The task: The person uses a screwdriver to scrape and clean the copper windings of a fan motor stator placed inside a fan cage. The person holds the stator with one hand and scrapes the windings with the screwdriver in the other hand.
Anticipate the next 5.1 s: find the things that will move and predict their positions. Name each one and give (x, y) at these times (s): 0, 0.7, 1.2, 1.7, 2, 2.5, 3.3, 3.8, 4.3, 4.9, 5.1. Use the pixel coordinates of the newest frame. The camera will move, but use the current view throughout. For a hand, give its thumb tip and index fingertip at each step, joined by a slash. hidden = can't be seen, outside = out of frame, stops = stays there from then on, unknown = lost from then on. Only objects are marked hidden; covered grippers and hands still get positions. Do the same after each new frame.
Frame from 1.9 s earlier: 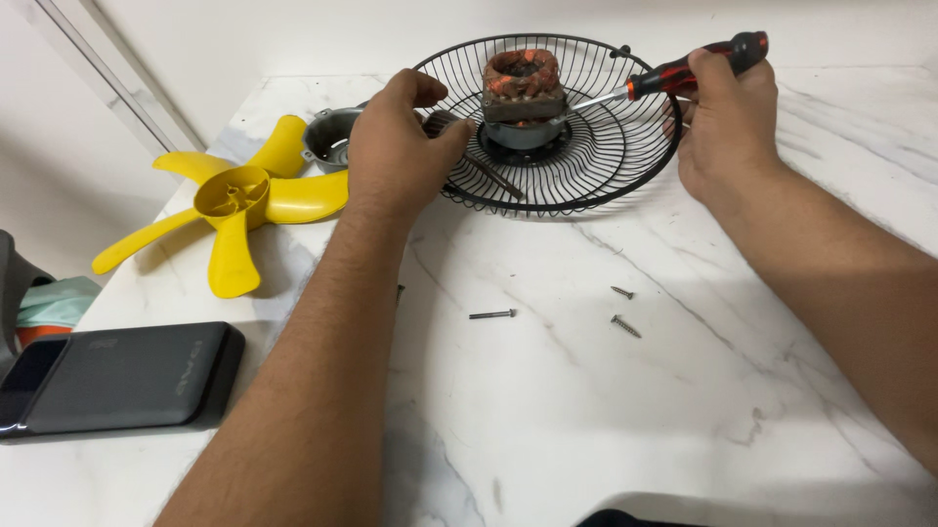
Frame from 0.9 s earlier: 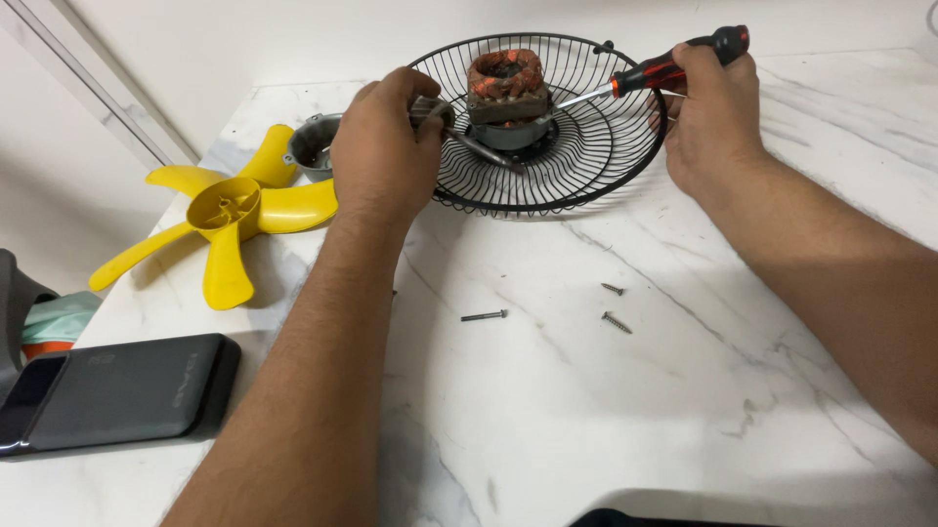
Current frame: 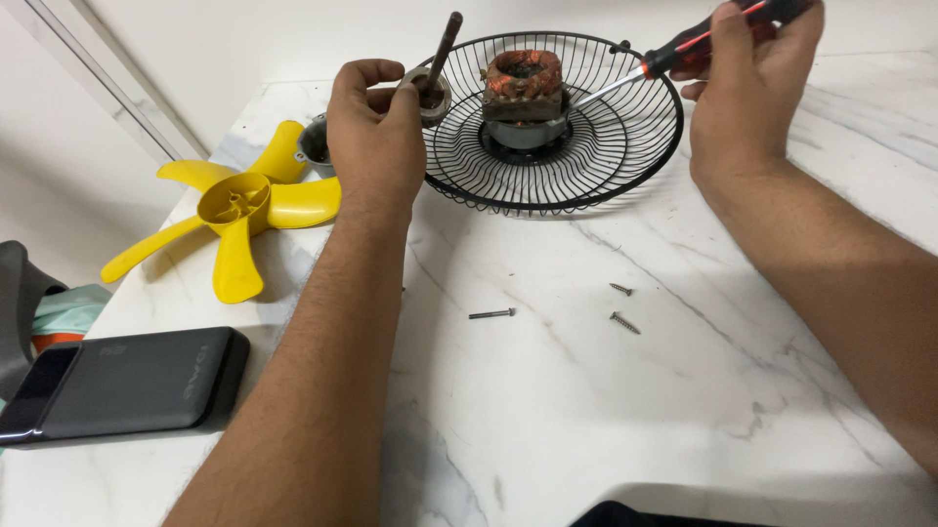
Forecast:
red and black screwdriver: (686, 50) (693, 41) (599, 74) (595, 79) (587, 93) (588, 90) (593, 102) stops
metal rotor with shaft: (428, 88) (448, 110) (461, 146) stops
left hand: (407, 90)/(397, 74) (434, 104)/(420, 95) (451, 135)/(438, 113) (460, 154)/(449, 114) (454, 153)/(452, 112) (458, 148)/(456, 116) stops
right hand: (733, 15)/outside outside (630, 41)/(661, 7) (636, 46)/(667, 10) (616, 69)/(654, 35) (617, 71)/(636, 31) (630, 94)/(648, 39) (629, 96)/(649, 44) (633, 91)/(652, 39) (629, 92)/(651, 40) (622, 91)/(647, 44)

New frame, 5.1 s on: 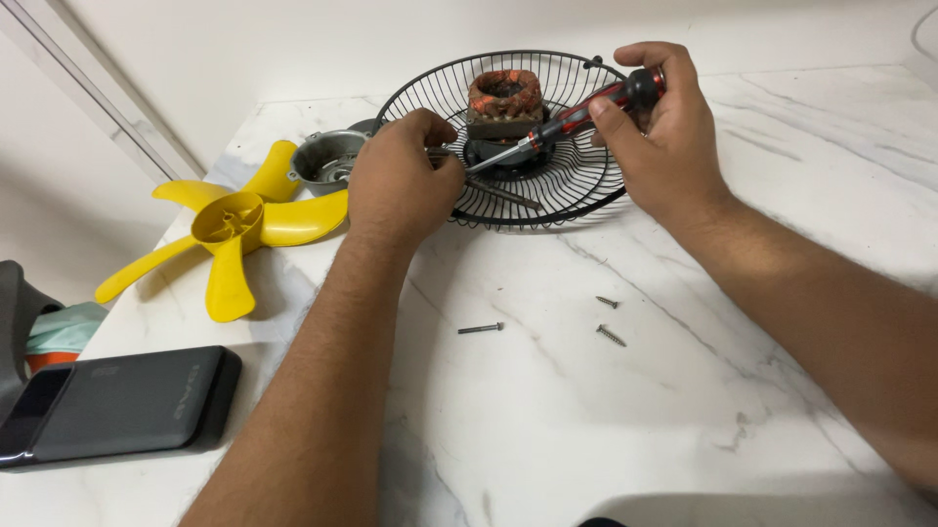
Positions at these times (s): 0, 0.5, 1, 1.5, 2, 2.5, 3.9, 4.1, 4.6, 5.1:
red and black screwdriver: (572, 122) (573, 124) (574, 126) (640, 95) (673, 93) (669, 83) (662, 85) (648, 82) (642, 80) (637, 77)
metal rotor with shaft: (453, 162) (455, 167) (456, 167) (455, 168) (447, 184) hidden hidden hidden hidden hidden
left hand: (444, 162)/(446, 138) (444, 164)/(445, 142) (447, 165)/(446, 142) (451, 170)/(448, 142) (425, 159)/(439, 127) (514, 168)/(487, 91) (491, 162)/(476, 92) (496, 163)/(477, 96) (497, 161)/(468, 93) (486, 156)/(468, 98)
right hand: (600, 108)/(622, 63) (602, 113)/(625, 69) (608, 129)/(626, 69) (699, 90)/(725, 41) (733, 72)/(767, 35) (718, 63)/(763, 30) (688, 76)/(766, 33) (670, 74)/(745, 29) (660, 65)/(714, 29) (648, 69)/(690, 27)

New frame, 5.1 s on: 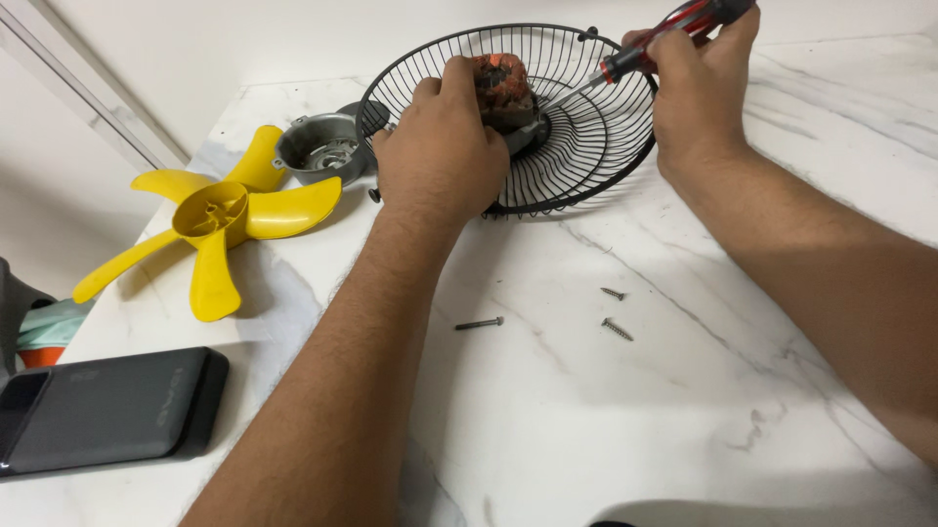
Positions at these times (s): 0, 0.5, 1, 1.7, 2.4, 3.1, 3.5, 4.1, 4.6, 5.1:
left hand: (482, 142)/(462, 79) (482, 142)/(466, 85) (494, 150)/(470, 80) (494, 147)/(471, 91) (500, 148)/(468, 83) stops
right hand: (658, 42)/outside (652, 46)/(702, 7) (650, 29)/outside (640, 34)/outside (646, 39)/outside (647, 38)/(685, 7) (646, 42)/(687, 5) (646, 43)/(688, 11) (649, 41)/(689, 10) (644, 50)/(687, 4)

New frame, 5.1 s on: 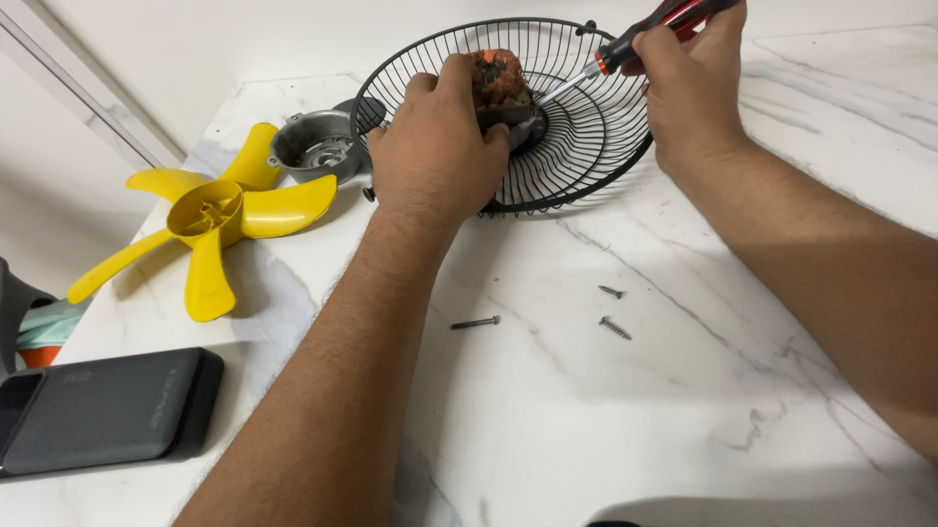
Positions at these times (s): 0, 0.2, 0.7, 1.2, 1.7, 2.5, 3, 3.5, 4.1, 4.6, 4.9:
right hand: (642, 37)/outside (642, 29)/outside (644, 34)/outside (633, 28)/outside (628, 31)/outside (619, 50)/outside (615, 49)/outside (618, 48)/outside (617, 42)/(659, 0) (621, 45)/(651, 9) (627, 48)/(649, 12)

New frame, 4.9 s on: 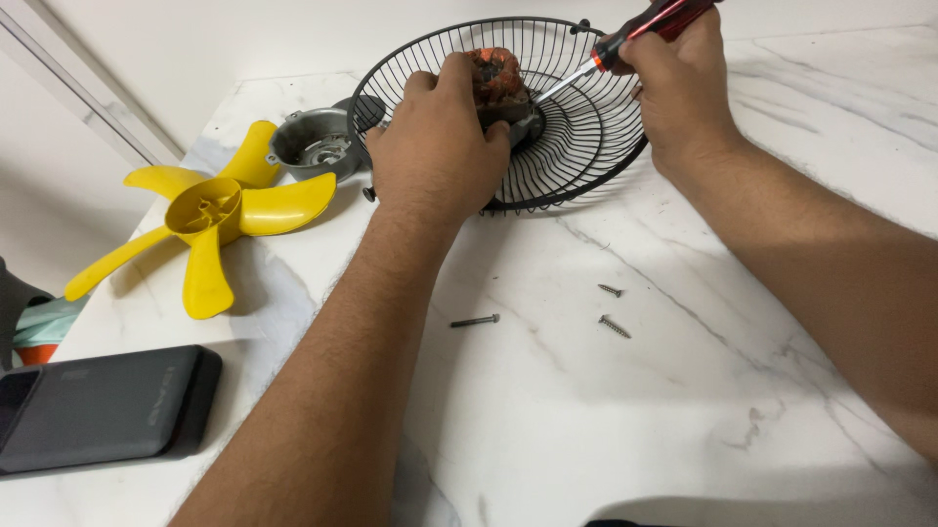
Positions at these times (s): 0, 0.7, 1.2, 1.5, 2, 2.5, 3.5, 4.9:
right hand: (629, 47)/(652, 12) (621, 46)/(654, 8) (610, 48)/(634, 9) (607, 32)/(607, 49) (610, 42)/(607, 53) (605, 46)/(606, 59) (602, 48)/(602, 63) (616, 39)/(605, 59)

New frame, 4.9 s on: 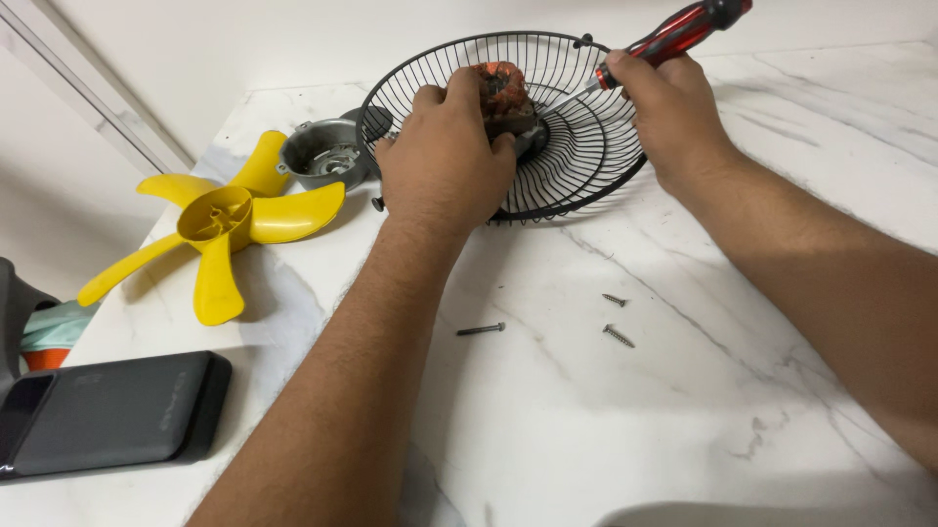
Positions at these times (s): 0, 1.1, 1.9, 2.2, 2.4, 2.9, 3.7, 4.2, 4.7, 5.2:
red and black screwdriver: (642, 56) (658, 57) (672, 67) (665, 68) (668, 64) (664, 63) (666, 66) stops
right hand: (616, 58)/(605, 76) (622, 69)/(620, 79) (641, 78)/(627, 102) (636, 85)/(629, 90) (637, 76)/(629, 93) (644, 77)/(651, 58) (641, 72)/(641, 77) (640, 75)/(642, 84) (639, 75)/(641, 84) (639, 78)/(638, 91)

